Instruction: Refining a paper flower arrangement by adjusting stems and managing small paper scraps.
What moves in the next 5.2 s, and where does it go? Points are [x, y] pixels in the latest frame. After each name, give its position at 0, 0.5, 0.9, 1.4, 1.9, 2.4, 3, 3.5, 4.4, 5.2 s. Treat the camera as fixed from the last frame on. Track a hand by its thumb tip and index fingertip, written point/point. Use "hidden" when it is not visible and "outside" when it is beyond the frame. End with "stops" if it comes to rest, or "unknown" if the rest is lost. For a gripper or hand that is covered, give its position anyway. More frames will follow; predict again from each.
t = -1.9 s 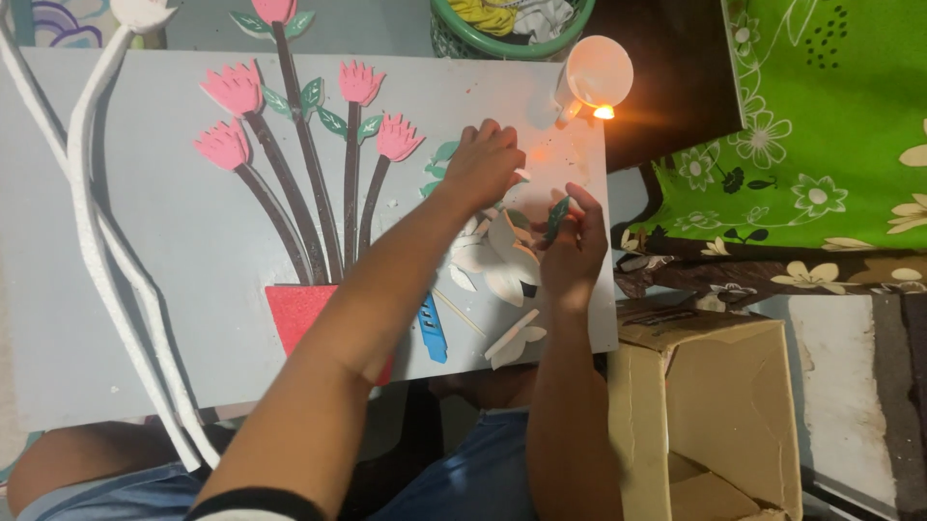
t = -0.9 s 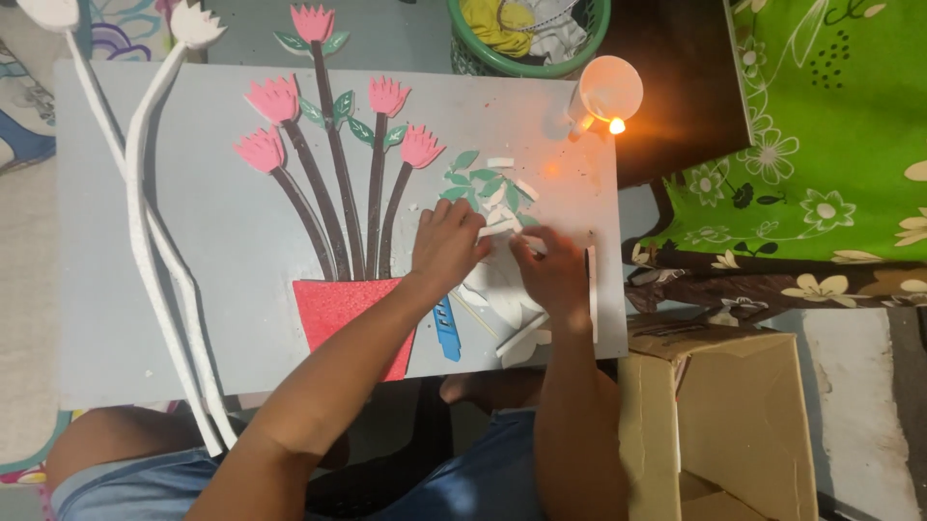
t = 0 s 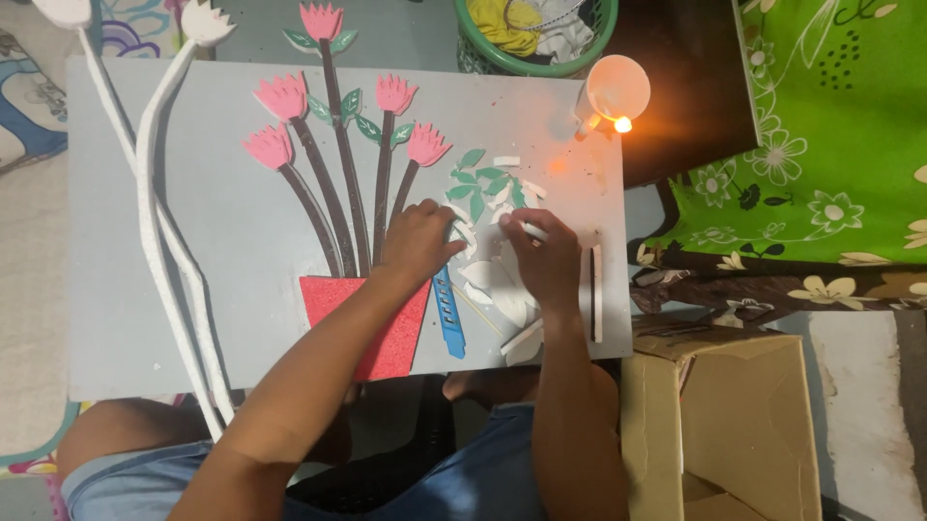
green leaf with white veins: hidden hidden [441, 203] [385, 204] [380, 198] [394, 204] [428, 241] [402, 185] stops
short white foam strip: [463, 232] [468, 224] [456, 209] stops
left hand: [457, 245]/[450, 221] [464, 231]/[463, 225] [435, 213]/[439, 211] [386, 223]/[387, 219] [380, 210]/[384, 210] [384, 219]/[390, 216] [423, 252]/[426, 229] [405, 192]/[399, 182] [399, 187]/[394, 179] [397, 191]/[389, 179]
right hand: [505, 219]/[514, 217] [530, 216]/[522, 196] [528, 219]/[520, 187] [495, 228]/[494, 196] [494, 232]/[489, 201] [488, 227]/[488, 202] [437, 250]/[431, 231] [433, 247]/[430, 227] [411, 243]/[395, 231] [419, 201]/[406, 184]

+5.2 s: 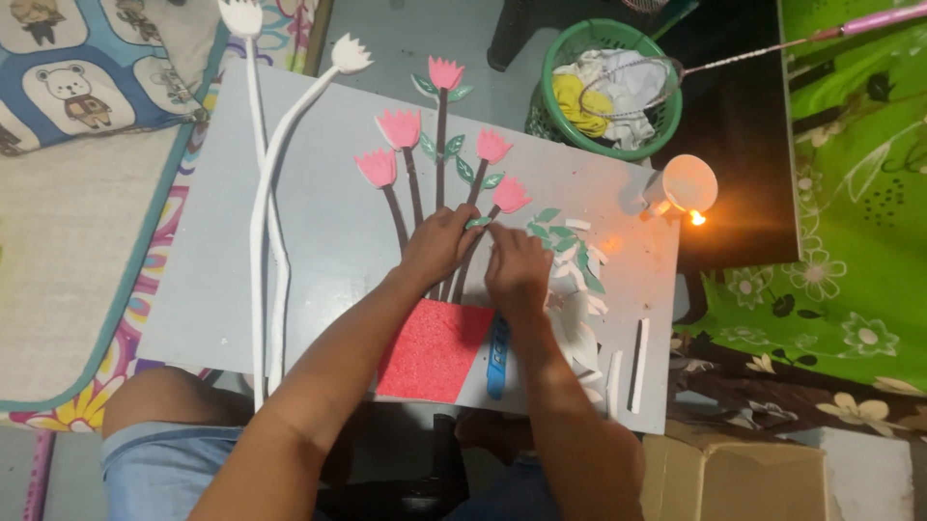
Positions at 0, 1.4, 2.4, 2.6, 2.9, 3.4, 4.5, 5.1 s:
blue utility knife: [498, 356] [498, 356] [498, 356] [500, 335] [506, 332] [522, 325] [519, 338] [502, 324]
green leaf with white veins: [478, 223] [485, 227] [477, 222] [467, 213] [478, 250] [481, 268] [490, 272] [490, 271]
pink foam flower arrangement in red pot: [440, 203] [440, 203] [440, 203] [440, 203] [440, 203] [438, 240] [440, 228] [440, 228]
left hand: [478, 231]/[472, 219] [484, 230]/[480, 226] [471, 228]/[472, 219] [464, 229]/[464, 218] [481, 261]/[471, 252] [473, 278]/[472, 270] [490, 264]/[490, 263] [489, 260]/[493, 260]
right hand: [497, 243]/[488, 226] [493, 229]/[490, 221] [510, 270]/[515, 276] [496, 346]/[514, 350] [488, 350]/[510, 346] [512, 329]/[529, 311] [522, 329]/[511, 321] [495, 333]/[501, 318]

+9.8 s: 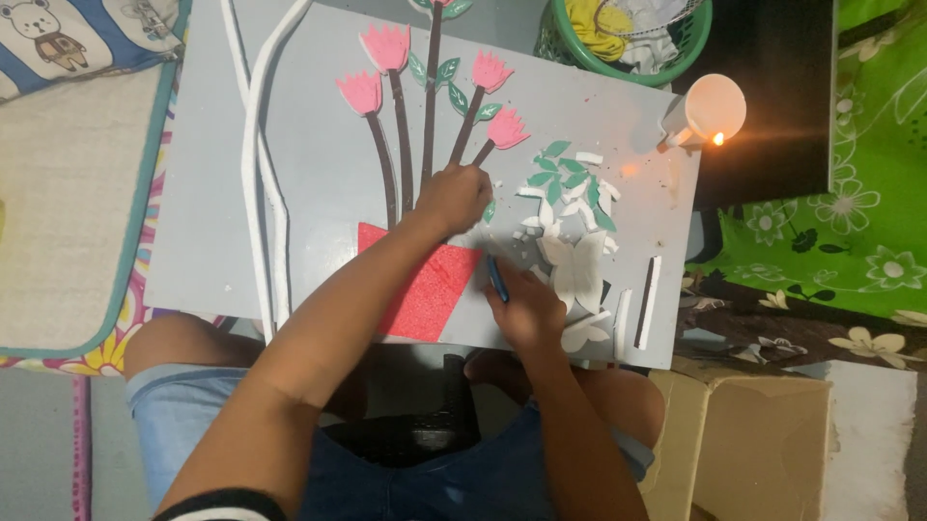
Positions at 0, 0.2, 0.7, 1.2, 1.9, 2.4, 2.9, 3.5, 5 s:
blue utility knife: [497, 279] [496, 280] [495, 305] stops
green leaf with white veins: [488, 211] [490, 207] [500, 237] [490, 238] [493, 235] [469, 186] [464, 170] [464, 178] [472, 179]
left hand: [484, 193]/[484, 200] [491, 212]/[475, 205] [494, 244]/[502, 233] [475, 242]/[480, 236] [418, 220]/[411, 208] [457, 215]/[456, 197] [450, 207]/[451, 198] [452, 199]/[452, 187] [460, 188]/[460, 180]
right hand: [488, 287]/[498, 260] [483, 289]/[495, 262] [507, 246]/[507, 224] [491, 246]/[494, 227] [493, 238]/[493, 228] [468, 185]/[469, 176] [474, 174]/[467, 167] [477, 182]/[468, 173] [489, 188]/[476, 168]

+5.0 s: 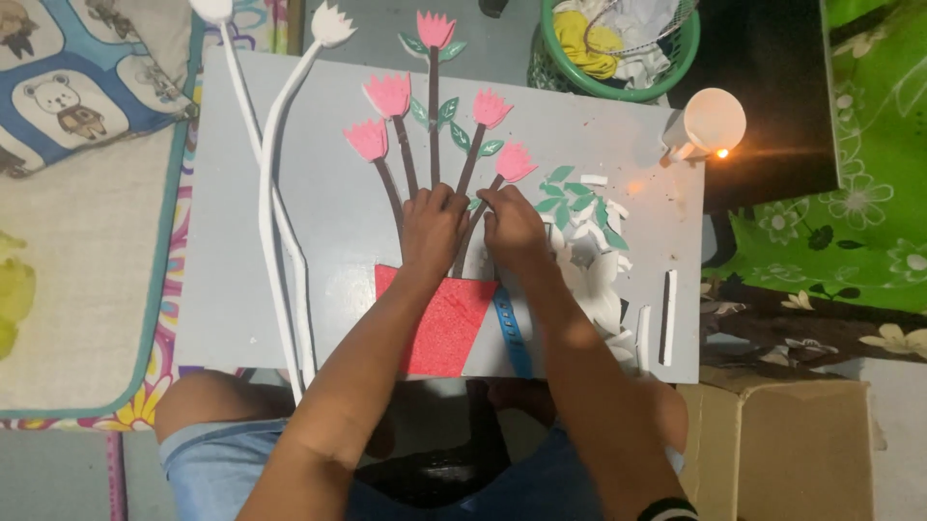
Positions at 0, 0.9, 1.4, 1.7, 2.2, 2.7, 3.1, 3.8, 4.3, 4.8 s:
green leaf with white veins: [475, 205] [472, 203] [471, 203] [472, 204] [472, 198] [467, 232] [463, 260] [470, 271] [481, 268] [484, 271]
translucent glue stick: hidden hidden hidden hidden hidden hidden [571, 281] [528, 280] [735, 185] [731, 178]
left hand: [464, 215]/[463, 207] [459, 225]/[452, 209] [466, 217]/[450, 209] [465, 220]/[451, 209] [462, 219]/[447, 216] [482, 229]/[481, 228] [470, 267]/[464, 265] [477, 280]/[465, 271] [489, 280]/[479, 270] [488, 285]/[481, 274]
right hand: [492, 214]/[478, 195] [477, 209]/[473, 195] [476, 209]/[476, 197] [475, 211]/[473, 198] [474, 202]/[471, 191] [525, 268]/[527, 258] [558, 268]/[553, 266] [535, 297]/[539, 294] [731, 214]/[740, 213] [733, 205]/[735, 207]

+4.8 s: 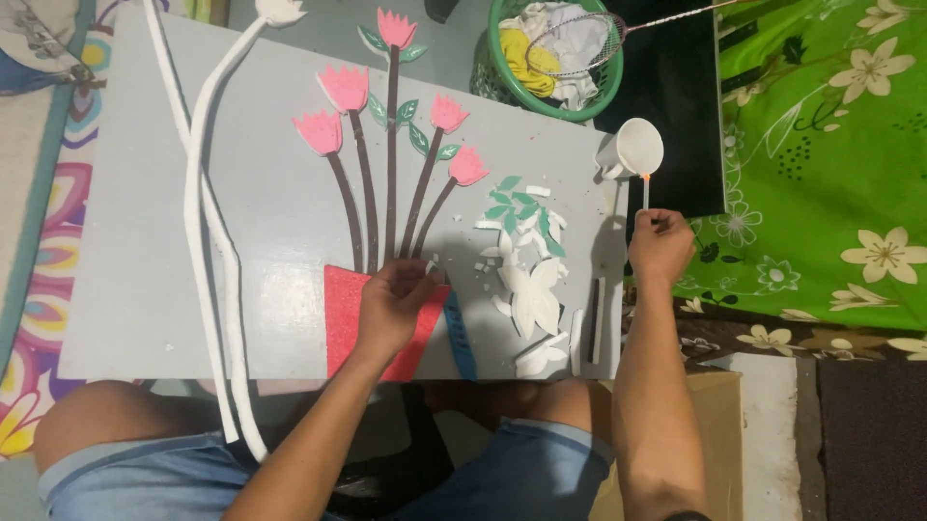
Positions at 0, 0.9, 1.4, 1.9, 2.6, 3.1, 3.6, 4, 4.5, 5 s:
green leaf with white veins: [432, 266] [435, 264] [435, 265] [437, 261] [454, 247] [453, 250] [452, 250] [445, 248] [405, 235] [426, 235]
translucent glue stick: [646, 192] [643, 194] [644, 194] [640, 196] [483, 251] [472, 250] [470, 252] [466, 256] hidden hidden
left hand: [436, 280]/[428, 269] [447, 278]/[438, 265] [445, 279]/[437, 264] [443, 274]/[438, 256] [460, 260]/[459, 242] [458, 260]/[456, 245] [457, 259]/[457, 245] [447, 258]/[445, 244] [414, 242]/[406, 232] [433, 243]/[424, 242]
right hand: [647, 216]/[648, 218] [646, 216]/[636, 220] [647, 217]/[646, 219] [642, 221]/[646, 221] [502, 262]/[498, 252] [491, 253]/[483, 248] [483, 258]/[485, 256] [487, 255]/[484, 263] [465, 270]/[468, 269] [442, 266]/[443, 244]

